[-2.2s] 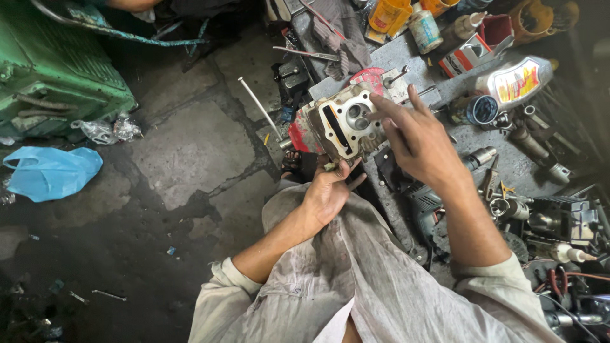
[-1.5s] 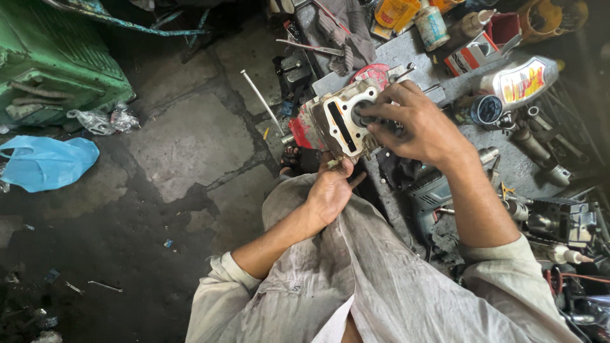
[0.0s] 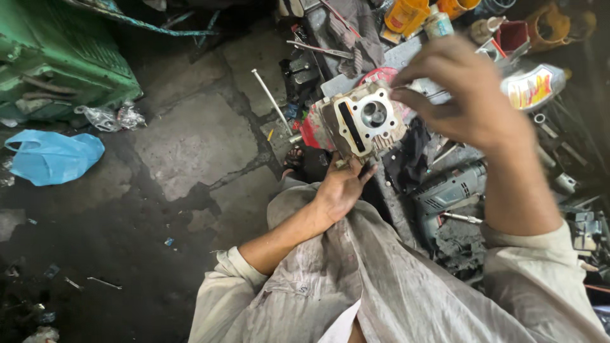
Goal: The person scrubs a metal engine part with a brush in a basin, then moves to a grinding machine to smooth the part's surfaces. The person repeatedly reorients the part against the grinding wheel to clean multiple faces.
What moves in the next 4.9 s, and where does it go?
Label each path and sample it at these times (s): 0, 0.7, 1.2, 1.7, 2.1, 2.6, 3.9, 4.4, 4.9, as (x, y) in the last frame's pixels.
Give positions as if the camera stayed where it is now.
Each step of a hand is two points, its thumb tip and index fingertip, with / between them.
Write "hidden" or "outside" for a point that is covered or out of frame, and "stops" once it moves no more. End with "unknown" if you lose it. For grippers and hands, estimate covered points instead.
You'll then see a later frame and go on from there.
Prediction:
metal engine cylinder head: (364, 121) (360, 120) (361, 118) (361, 118) (361, 118) (361, 118) (350, 105) stops
small steel engine valve: (396, 90) hidden hidden hidden hidden (395, 91) (368, 103) stops
left hand: (356, 170)/(348, 150) (353, 165)/(351, 149) (339, 176)/(348, 157) (303, 183)/(314, 170) (293, 218)/(285, 207) (310, 110)/(312, 110) (358, 67)/(351, 73) (360, 68)/(340, 59) (360, 69)/(340, 66)

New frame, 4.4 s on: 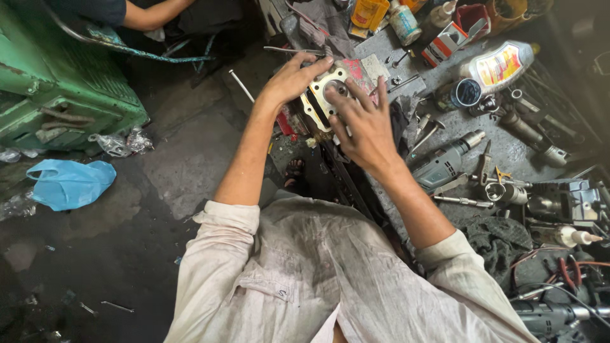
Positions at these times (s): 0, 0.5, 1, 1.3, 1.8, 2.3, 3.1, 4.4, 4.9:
metal engine cylinder head: (326, 98) (328, 101) (328, 100) (330, 100) (331, 100) (333, 100) (335, 98) (336, 144) (337, 142)
small steel engine valve: (333, 90) (333, 88) (333, 88) (333, 88) (333, 88) (333, 88) (398, 83) hidden hidden
left hand: (329, 62)/(314, 60) (329, 63)/(314, 65) (330, 64)/(313, 65) (330, 61)/(317, 66) (332, 62)/(319, 66) (334, 63)/(317, 64) (322, 54)/(317, 48) (269, 53)/(265, 53) (330, 171)/(332, 171)
right hand: (333, 118)/(334, 93) (345, 114)/(344, 84) (341, 116)/(338, 85) (347, 111)/(349, 81) (337, 121)/(335, 92) (344, 113)/(343, 82) (416, 66)/(422, 29) (408, 97)/(407, 102) (355, 156)/(347, 145)

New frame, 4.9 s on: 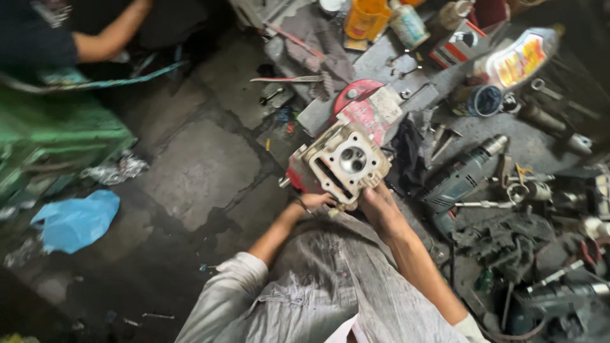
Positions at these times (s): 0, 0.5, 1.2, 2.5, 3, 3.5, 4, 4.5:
metal engine cylinder head: (346, 167) (358, 140) (260, 306) outside outside outside outside outside
left hand: (339, 184)/(341, 181) (289, 211)/(292, 202) outside/(228, 328) outside outside outside outside outside
right hand: (371, 191)/(357, 168) (373, 168)/(363, 142) (259, 308)/(260, 306) outside outside outside outside outside

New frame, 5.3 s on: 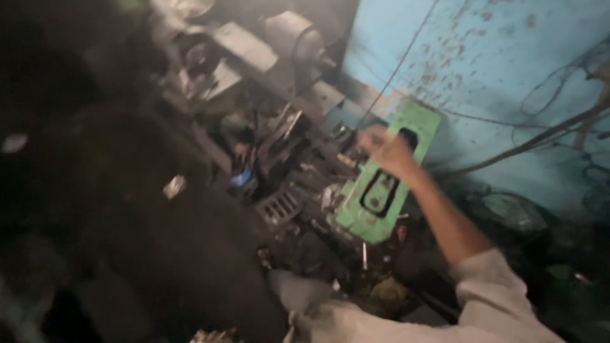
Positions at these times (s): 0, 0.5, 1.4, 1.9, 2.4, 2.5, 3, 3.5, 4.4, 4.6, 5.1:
metal engine cylinder head: (213, 337) (158, 268) (80, 169) (35, 123) (41, 38) (50, 31) outside outside outside outside outside
left hand: (198, 298)/(226, 281) (173, 186)/(203, 183) (36, 171)/(73, 157) outside/(36, 107) (12, 26)/(51, 23) (18, 18)/(60, 18) outside outside outside outside outside

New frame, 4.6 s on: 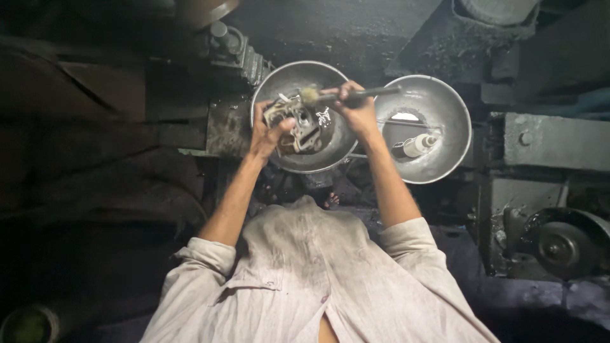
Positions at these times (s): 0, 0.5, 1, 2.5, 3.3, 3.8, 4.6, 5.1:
metal engine cylinder head: (295, 124) (283, 112) (281, 98) (286, 108) (281, 110) (292, 117) (285, 121) (286, 113)
dark-handled cleaning brush: (347, 94) (342, 91) (328, 133) (340, 97) (404, 81) (354, 73) (395, 54) (324, 122)
left hand: (290, 123)/(273, 103) (285, 119)/(262, 94) (264, 98)/(262, 89) (256, 105)/(275, 107) (249, 109)/(274, 106) (258, 110)/(292, 100) (256, 119)/(285, 108) (251, 106)/(275, 107)
right hand: (342, 102)/(349, 97) (326, 108)/(326, 102) (318, 132)/(317, 130) (338, 99)/(342, 93) (372, 90)/(383, 84) (368, 71)/(371, 60) (362, 61)/(372, 51) (324, 118)/(326, 105)

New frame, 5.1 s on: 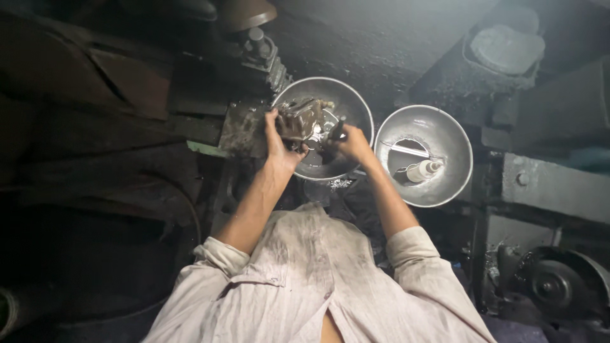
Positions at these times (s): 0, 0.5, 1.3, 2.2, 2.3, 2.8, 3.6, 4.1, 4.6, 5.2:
metal engine cylinder head: (301, 122) (307, 121) (308, 123) (294, 113) (289, 99) (286, 42) (329, 133) (390, 272) outside (458, 317)
dark-handled cleaning brush: (335, 137) (343, 110) (394, 116) (375, 143) (385, 143) (310, 161) (316, 161) stops
left hand: (270, 110)/(291, 116) (286, 107)/(300, 112) (292, 114)/(302, 111) (298, 111)/(273, 109) (299, 109)/(262, 99) (282, 93)/(229, 41) (305, 115)/(326, 128) (377, 233)/(395, 256) (445, 320)/outside outside/(475, 288)
right hand: (335, 135)/(338, 123) (334, 105)/(341, 97) (354, 126)/(355, 114) (356, 140)/(365, 140) (363, 140)/(371, 139) (320, 178)/(319, 163) (339, 230)/(342, 220) (383, 307)/(426, 247) outside (443, 342)/(451, 313)

